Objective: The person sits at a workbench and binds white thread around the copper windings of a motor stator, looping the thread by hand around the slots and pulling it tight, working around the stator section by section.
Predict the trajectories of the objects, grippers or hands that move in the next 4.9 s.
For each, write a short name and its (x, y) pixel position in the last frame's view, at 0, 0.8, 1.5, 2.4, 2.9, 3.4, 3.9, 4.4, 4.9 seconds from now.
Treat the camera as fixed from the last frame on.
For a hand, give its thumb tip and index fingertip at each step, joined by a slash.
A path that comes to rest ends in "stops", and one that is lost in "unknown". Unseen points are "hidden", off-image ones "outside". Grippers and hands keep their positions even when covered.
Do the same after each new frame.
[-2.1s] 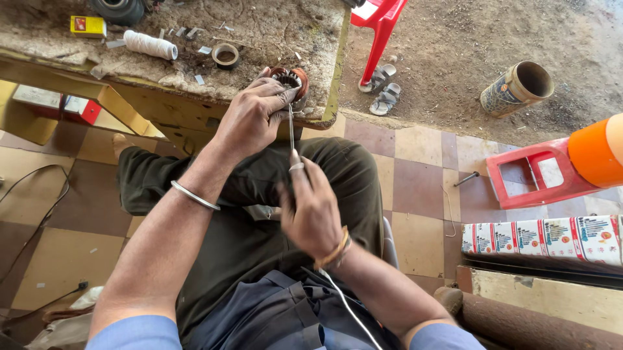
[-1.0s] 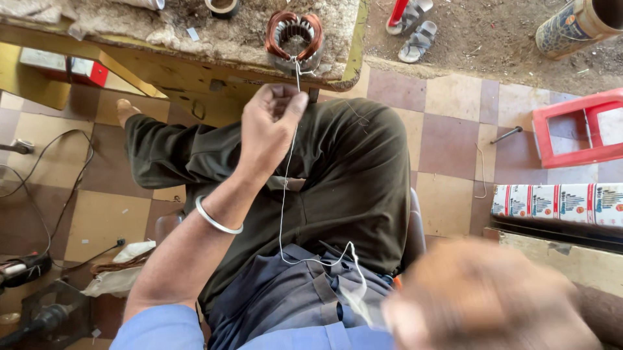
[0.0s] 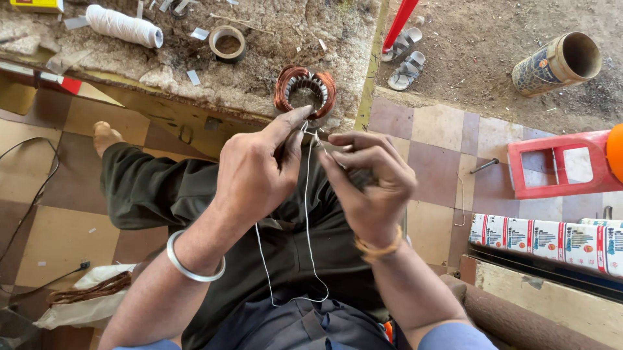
length of white thread: (300, 298) (295, 290) (301, 293) (295, 296) (303, 296) (297, 311) (296, 317) (291, 320) (346, 212)
left hand: (299, 136)/(307, 107) (300, 174)/(307, 146) (313, 166)/(322, 146) (323, 152)/(322, 134) (295, 120)/(300, 99) (312, 104)/(313, 97) (308, 86)/(307, 68) (300, 106)/(299, 102) (295, 219)/(295, 221)
right hand: (324, 155)/(337, 157) (317, 181)/(318, 169) (331, 170)/(339, 168) (335, 151)/(339, 150) (332, 141)/(337, 136) (320, 139)/(324, 131) (321, 138)/(334, 119) (338, 196)/(315, 189) (334, 200)/(335, 178)

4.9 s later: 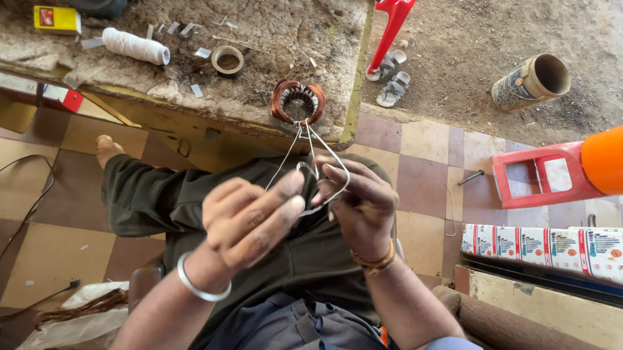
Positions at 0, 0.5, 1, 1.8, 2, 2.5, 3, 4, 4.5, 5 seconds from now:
length of white thread: (336, 194) (336, 180) (451, 318) (346, 291) (352, 270) (336, 256) (333, 258) (324, 241) (328, 220) (334, 207)
left hand: (292, 199)/(292, 197) (312, 213)/(320, 195) (280, 237)/(268, 223) outside outside (316, 180)/(331, 177) (335, 139)/(342, 153) (289, 212)/(286, 209) (225, 196)/(216, 183) (306, 132)/(306, 117)
right hand: (326, 188)/(327, 167) (333, 220)/(333, 208) outside (384, 250)/(374, 223) (345, 234)/(328, 235) outside outside/(347, 348) (305, 171)/(302, 161) (332, 148)/(332, 142) (329, 145)/(330, 138)

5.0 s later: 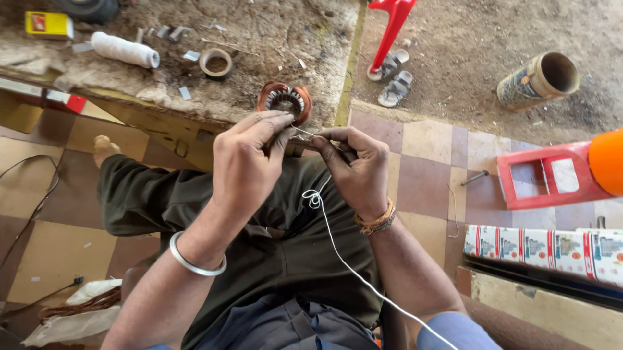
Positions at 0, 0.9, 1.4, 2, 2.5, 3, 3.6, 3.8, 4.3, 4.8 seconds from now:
length of white thread: (321, 204) (310, 192) (304, 200) (308, 205) (303, 218) (313, 202) (318, 203) (324, 205) (317, 207) (317, 207)
left hand: (291, 128)/(290, 112) (280, 122)/(289, 111) (279, 124)/(283, 114) (282, 127)/(283, 115) (281, 124)/(285, 113) (285, 131)/(287, 114) (277, 158)/(270, 161) (224, 169)/(214, 169) (294, 153)/(280, 140) (272, 134)/(267, 139)
right hand: (317, 141)/(319, 134) (309, 150)/(304, 135) (311, 157)/(298, 133) (310, 159)/(297, 138) (302, 161)/(292, 145) (323, 125)/(321, 118) (326, 134)/(325, 127) (328, 135)/(328, 128) (326, 137)/(325, 127) (323, 139)/(323, 130)

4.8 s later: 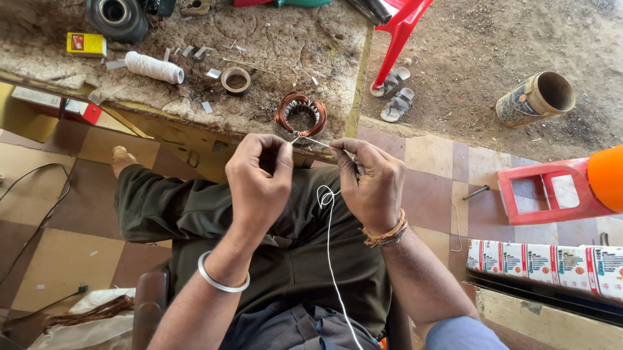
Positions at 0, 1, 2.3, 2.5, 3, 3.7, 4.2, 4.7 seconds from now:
length of white thread: (331, 214) (325, 212) (330, 201) (326, 201) (320, 204) stops
left hand: (289, 145)/(284, 149) (302, 135)/(304, 125) (290, 134)/(300, 127) (290, 132)/(301, 127) (289, 135)/(299, 124) (289, 133)/(295, 126) (291, 134)/(293, 125) (285, 131)/(286, 111)
right hand: (337, 150)/(337, 141) (335, 172)/(336, 163) (331, 175)/(337, 166) (323, 167)/(326, 155) (315, 155)/(314, 149) (325, 149)/(321, 134) (317, 146)/(317, 140) (310, 141)/(319, 136)

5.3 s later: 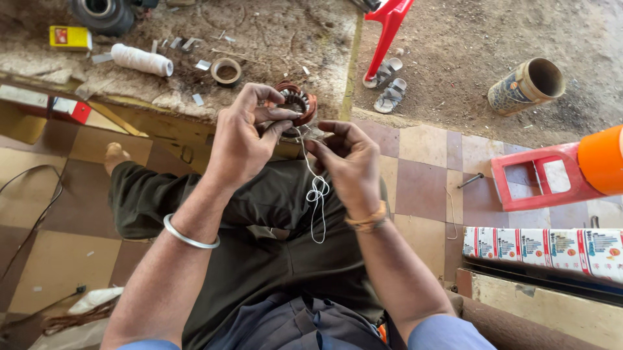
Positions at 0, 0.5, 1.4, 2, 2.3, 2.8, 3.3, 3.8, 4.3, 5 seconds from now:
length of white thread: (317, 190) (318, 187) (313, 184) (310, 178) (376, 206) (387, 258) (367, 252) (404, 219) (388, 248) (338, 251)
left hand: (287, 120)/(279, 101) (290, 120)/(283, 104) (285, 121)/(281, 100) (285, 122)/(286, 104) (287, 122)/(290, 108) (287, 121)/(289, 110) (290, 121)/(293, 110) (289, 120)/(304, 107) (292, 122)/(309, 112) (288, 123)/(298, 108)
right hand: (313, 142)/(319, 126) (346, 125)/(328, 100) (297, 109)/(289, 55) (389, 108)/(418, 110) outside outside (355, 260)/(355, 231) (439, 264)/(436, 266) (359, 181)/(365, 172) (316, 156)/(321, 154)

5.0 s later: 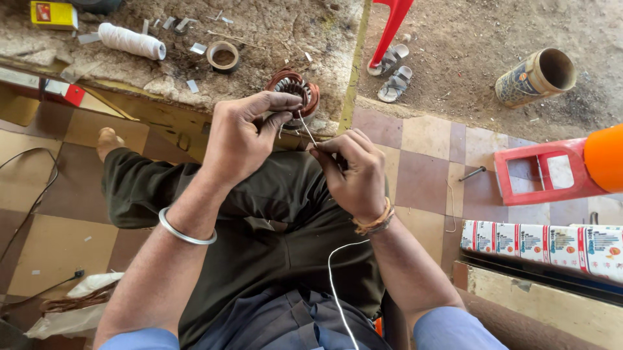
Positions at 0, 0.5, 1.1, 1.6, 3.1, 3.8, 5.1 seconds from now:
length of white thread: (336, 249) (341, 227) (338, 248) (338, 243) (300, 212) (313, 220) (316, 212)
left hand: (287, 114)/(297, 99) (286, 115)/(301, 103) (293, 120)/(300, 109) (290, 115)/(298, 106) (303, 118)/(303, 105) (293, 117)/(305, 103) (290, 116)/(297, 106)
right hand: (315, 150)/(321, 148) (344, 123)/(336, 127) (317, 142)/(314, 141) (313, 145)/(312, 149) (338, 127)/(332, 133) (355, 117)/(346, 118) (314, 115)/(299, 108)

